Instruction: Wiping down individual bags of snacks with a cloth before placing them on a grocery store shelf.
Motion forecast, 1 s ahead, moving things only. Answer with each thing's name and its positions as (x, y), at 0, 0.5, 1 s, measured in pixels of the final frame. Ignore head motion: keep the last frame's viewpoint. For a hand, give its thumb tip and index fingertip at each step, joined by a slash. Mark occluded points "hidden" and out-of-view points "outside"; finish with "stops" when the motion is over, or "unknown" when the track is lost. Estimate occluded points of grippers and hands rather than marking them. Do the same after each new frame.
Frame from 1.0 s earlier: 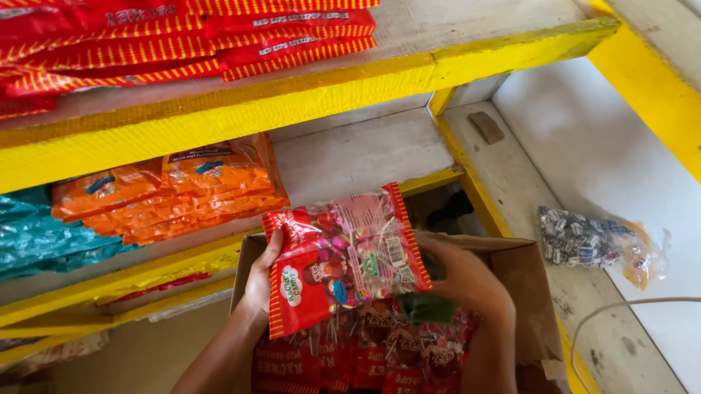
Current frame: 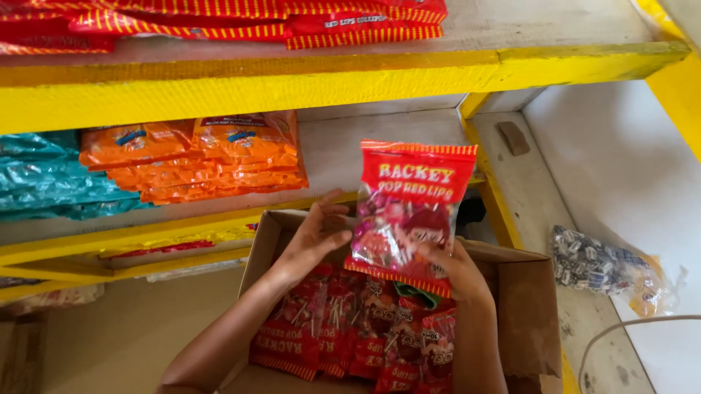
red Rackey lollipop bag: (410, 216) (391, 217) (376, 244)
left hand: (353, 236)/(345, 194) (372, 251)/(371, 230) (372, 249)/(364, 231)
right hand: (419, 249)/(413, 233) (411, 245)/(403, 240) (401, 260)/(399, 252)

